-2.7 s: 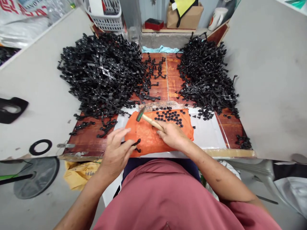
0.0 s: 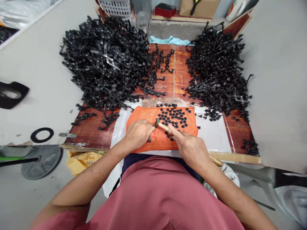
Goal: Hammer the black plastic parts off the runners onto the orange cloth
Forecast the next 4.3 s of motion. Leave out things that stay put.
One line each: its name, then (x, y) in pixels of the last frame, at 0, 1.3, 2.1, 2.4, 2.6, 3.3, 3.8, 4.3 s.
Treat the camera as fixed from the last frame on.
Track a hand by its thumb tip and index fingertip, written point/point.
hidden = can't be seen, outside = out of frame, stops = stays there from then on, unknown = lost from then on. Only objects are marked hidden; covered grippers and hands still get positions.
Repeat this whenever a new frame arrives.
wooden-handled hammer with green head: (169, 130) (193, 133) (181, 129) (180, 129) (181, 129) (171, 121) (198, 130) (227, 125)
black plastic runner strip: (150, 136) (152, 116) (153, 117) (153, 117) (153, 117) (152, 116) (148, 128) hidden
left hand: (154, 128)/(150, 133) (151, 117)/(149, 120) (153, 118)/(150, 121) (152, 118)/(150, 121) (153, 119)/(150, 121) (154, 120)/(150, 121) (158, 120)/(160, 119) unknown
right hand: (181, 139)/(171, 125) (199, 143)/(194, 131) (189, 138)/(184, 125) (189, 138)/(183, 125) (188, 138)/(183, 126) (177, 129)/(172, 116) (192, 138)/(189, 128) (225, 132)/(221, 130)

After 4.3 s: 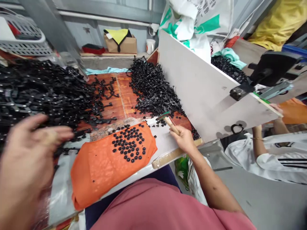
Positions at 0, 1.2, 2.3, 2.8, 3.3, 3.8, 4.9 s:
wooden-handled hammer with green head: (171, 125) hidden (125, 170) (160, 155) (160, 154) (161, 155) (143, 151)
black plastic runner strip: hidden hidden (121, 185) (104, 171) (119, 159) (123, 157) (122, 157)

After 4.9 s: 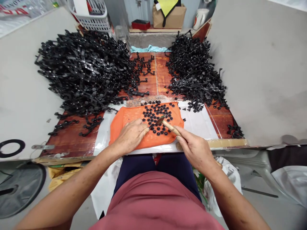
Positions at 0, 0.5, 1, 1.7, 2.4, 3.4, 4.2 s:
wooden-handled hammer with green head: (171, 128) (173, 129) (166, 126) (162, 128) (168, 131) (175, 136) (165, 133)
black plastic runner strip: (150, 128) (150, 128) (151, 128) (141, 137) (156, 145) (149, 133) (148, 135)
left hand: (147, 128)/(146, 136) (148, 129)/(145, 136) (148, 129)/(147, 134) (143, 126)/(148, 126) (149, 141)/(146, 152) (146, 130)/(142, 140) (145, 131)/(143, 139)
right hand: (179, 137)/(174, 127) (181, 138)/(175, 127) (173, 137)/(168, 124) (161, 143)/(160, 139) (165, 146)/(163, 143) (184, 147)/(179, 133) (174, 142)/(167, 128)

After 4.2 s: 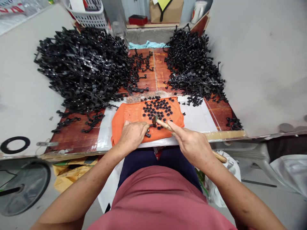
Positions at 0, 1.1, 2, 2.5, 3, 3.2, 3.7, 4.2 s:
wooden-handled hammer with green head: (166, 126) (168, 130) (186, 134) (182, 138) (181, 138) (181, 138) (180, 135) (178, 136)
black plastic runner strip: (149, 129) (152, 139) (150, 138) (154, 136) stops
left hand: (147, 125)/(145, 133) (156, 130)/(153, 130) (151, 125)/(152, 127) (152, 119)/(153, 121) stops
right hand: (175, 134)/(168, 122) (165, 146)/(167, 145) (185, 144)/(182, 143) (183, 147)/(179, 143) (182, 147)/(179, 143) (183, 147)/(179, 143) (185, 143)/(180, 139) (183, 145)/(178, 140)

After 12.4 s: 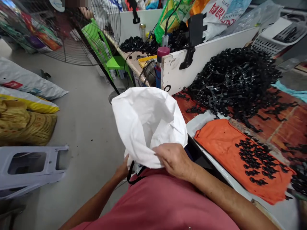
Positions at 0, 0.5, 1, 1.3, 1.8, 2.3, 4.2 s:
white sack: (149, 128) (145, 135) (156, 133) (157, 131) (158, 134) (157, 134) (154, 130)
bunch of black plastic runners: hidden hidden hidden hidden (212, 104) (181, 107) (165, 131)
right hand: (160, 156)/(152, 156) (154, 153)/(149, 154) (167, 144)/(165, 145) (177, 145)/(173, 144) (208, 112)/(223, 94) (187, 115)/(186, 109) (161, 140)/(159, 137)

